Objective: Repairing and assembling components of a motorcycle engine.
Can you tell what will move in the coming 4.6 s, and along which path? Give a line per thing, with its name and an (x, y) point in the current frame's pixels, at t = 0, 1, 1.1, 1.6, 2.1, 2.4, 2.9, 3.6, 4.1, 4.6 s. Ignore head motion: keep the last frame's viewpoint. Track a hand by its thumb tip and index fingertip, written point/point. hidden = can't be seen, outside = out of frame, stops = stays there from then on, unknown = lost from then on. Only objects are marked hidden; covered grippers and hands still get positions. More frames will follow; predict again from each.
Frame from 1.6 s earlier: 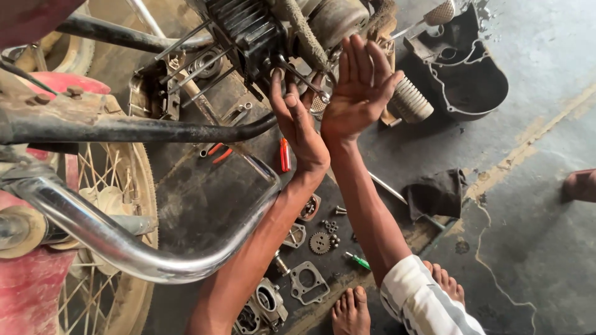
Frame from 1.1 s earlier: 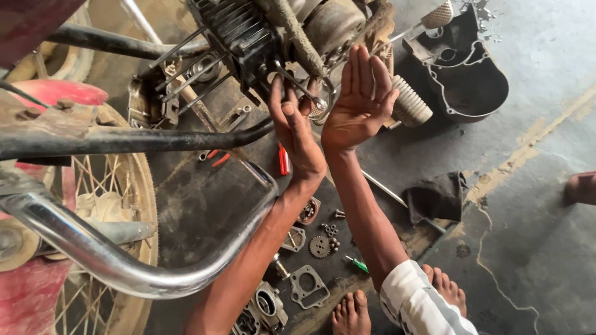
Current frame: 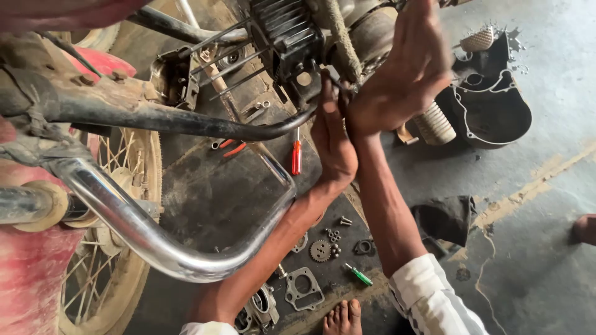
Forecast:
steel ring spanner: (337, 82) (334, 67) (334, 67) hidden hidden hidden (347, 95) (346, 114) (343, 143) (333, 122)
left hand: (326, 103)/(326, 73) (326, 211)/(331, 183) (310, 201)/(315, 176) (304, 214)/(316, 195) (301, 216)/(311, 199) (312, 214)/(321, 195) (331, 197)/(340, 178) (393, 165)/(386, 150) (349, 146)/(345, 136) (358, 130)/(317, 106)
right hand: (442, 78)/(433, 22) (394, 152)/(396, 147) (386, 151)/(390, 144) (333, 114)/(332, 97) (337, 97)/(338, 83) (341, 84)/(340, 75) (344, 125)/(348, 117) (381, 160)/(380, 158) (374, 161)/(378, 152) (361, 156)/(367, 149)

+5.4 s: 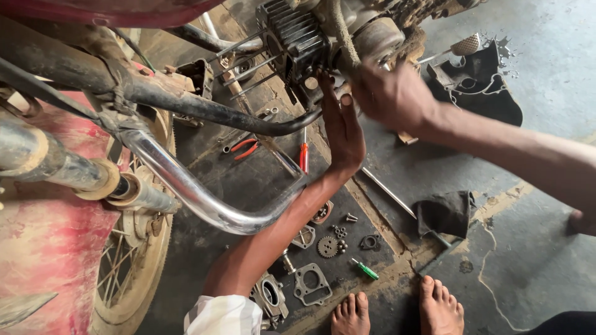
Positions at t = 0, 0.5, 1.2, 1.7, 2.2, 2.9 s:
right hand: (355, 83)/(357, 78) (362, 103)/(362, 92) (345, 51)/(346, 51) (360, 121)/(357, 94) (345, 65)/(343, 54) (354, 113)/(355, 101)

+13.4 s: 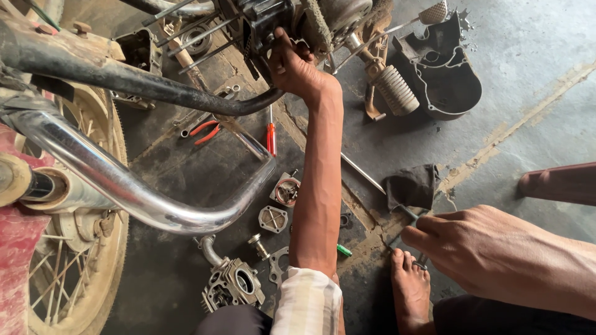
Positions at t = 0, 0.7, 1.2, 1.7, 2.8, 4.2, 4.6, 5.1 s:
engine cylinder bolt: (277, 33) (280, 37) (278, 37) hidden (288, 40) (293, 50) stops
left hand: (282, 34)/(290, 47) (281, 33)/(286, 41) (278, 34)/(289, 48) (288, 37)/(285, 43) (300, 32)/(302, 40) (304, 45)/(306, 50) stops
right hand: (436, 259)/(417, 242) (433, 264)/(413, 245) (431, 268)/(409, 246) (427, 269)/(404, 242) (393, 242)/(428, 262) (416, 271)/(422, 254) (413, 265)/(420, 252) (408, 256)/(418, 249)

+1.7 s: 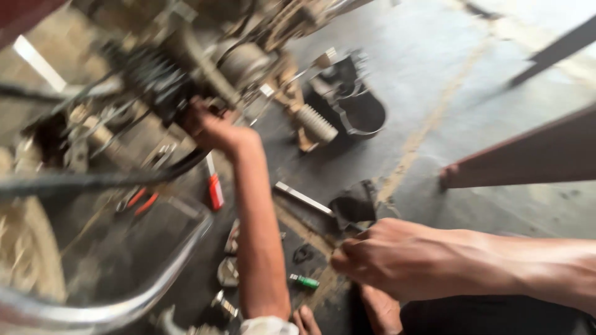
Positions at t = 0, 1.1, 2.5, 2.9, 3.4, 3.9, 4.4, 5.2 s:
engine cylinder bolt: hidden (198, 99) (207, 106) (204, 106) (204, 107) (207, 108) stops
left hand: (198, 96)/(198, 102) (206, 91)/(211, 97) (215, 101)/(219, 104) (210, 98)/(216, 107) (213, 97)/(216, 106) (212, 99)/(219, 108) (217, 99)/(226, 109) (217, 100)/(221, 109)
right hand: (368, 275)/(343, 255) (335, 258)/(371, 267) (358, 280)/(361, 262) (357, 274)/(361, 260) (350, 267)/(358, 258) (352, 269)/(354, 253) (349, 262)/(338, 246) (352, 258)/(348, 249)

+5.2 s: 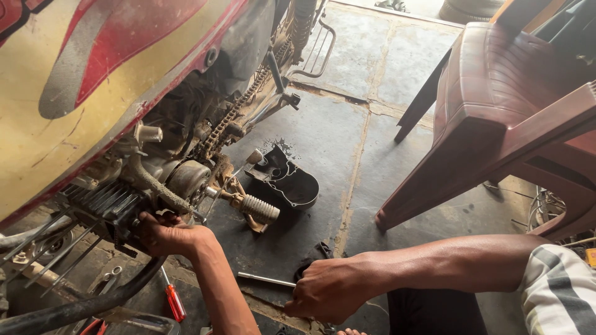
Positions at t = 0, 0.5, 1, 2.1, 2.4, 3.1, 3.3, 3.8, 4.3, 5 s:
left hand: (142, 212)/(149, 218) (146, 213)/(153, 216) (144, 217)/(148, 221) (146, 218)/(141, 212) (146, 218)/(142, 211) (149, 216)/(144, 211) (149, 216)/(140, 211) (152, 217)/(145, 210) (155, 215)/(148, 208) (153, 209)/(151, 208)
right hand: (307, 317)/(301, 309) (302, 317)/(302, 308) (302, 316)/(299, 307) (306, 316)/(301, 306) (308, 314)/(306, 305) (309, 314)/(303, 304) (310, 313)/(303, 304) (310, 312)/(306, 302) (313, 309)/(311, 302) (311, 305)/(309, 300)

